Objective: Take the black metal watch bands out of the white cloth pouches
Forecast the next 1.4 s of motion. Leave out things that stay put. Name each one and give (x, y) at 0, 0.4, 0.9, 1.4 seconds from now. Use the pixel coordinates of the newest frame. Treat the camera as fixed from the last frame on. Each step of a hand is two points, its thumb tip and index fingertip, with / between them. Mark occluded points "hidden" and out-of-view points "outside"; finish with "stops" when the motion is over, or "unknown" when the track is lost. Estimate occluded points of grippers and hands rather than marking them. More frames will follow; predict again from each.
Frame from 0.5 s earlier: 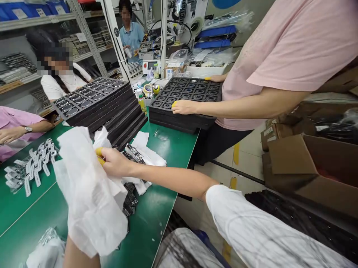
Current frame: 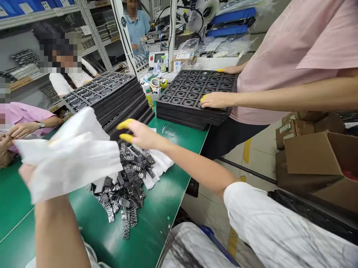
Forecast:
bunch of empty white cloth wrappers: (125, 191) (140, 196) (153, 200) (155, 198)
white cloth pouch: (158, 163) (156, 152) (155, 152) (146, 146)
right hand: (120, 138)/(117, 132) (151, 142)/(153, 144) (152, 152)/(153, 152) (137, 135)/(147, 137)

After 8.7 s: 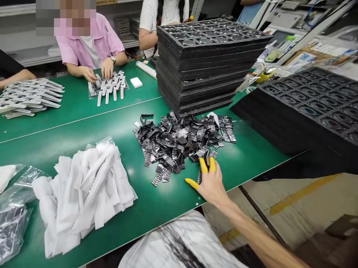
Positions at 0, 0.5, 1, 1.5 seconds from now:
pile of white pouches: (85, 194) (85, 194) (80, 207) (78, 217)
pile of black metal watch bands: (182, 141) (184, 141) (191, 145) (191, 145)
right hand: (189, 176)/(201, 158) (178, 172)/(198, 153) (111, 177)/(112, 175) (120, 173)/(116, 173)

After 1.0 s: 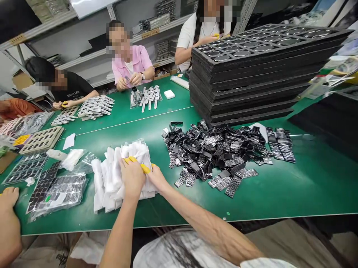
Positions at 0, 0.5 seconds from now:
left hand: (138, 167)/(132, 164) (150, 169)/(150, 167)
right hand: (141, 167)/(142, 166) (149, 164)/(146, 165)

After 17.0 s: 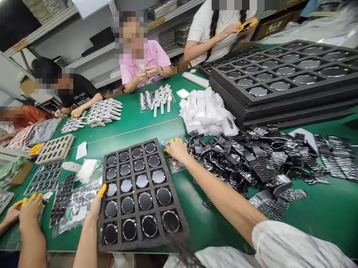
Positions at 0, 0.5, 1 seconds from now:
small clear plastic bag of parts: (171, 151) (189, 172) outside
right hand: (166, 148)/(169, 142) (186, 173)/(188, 167) unknown

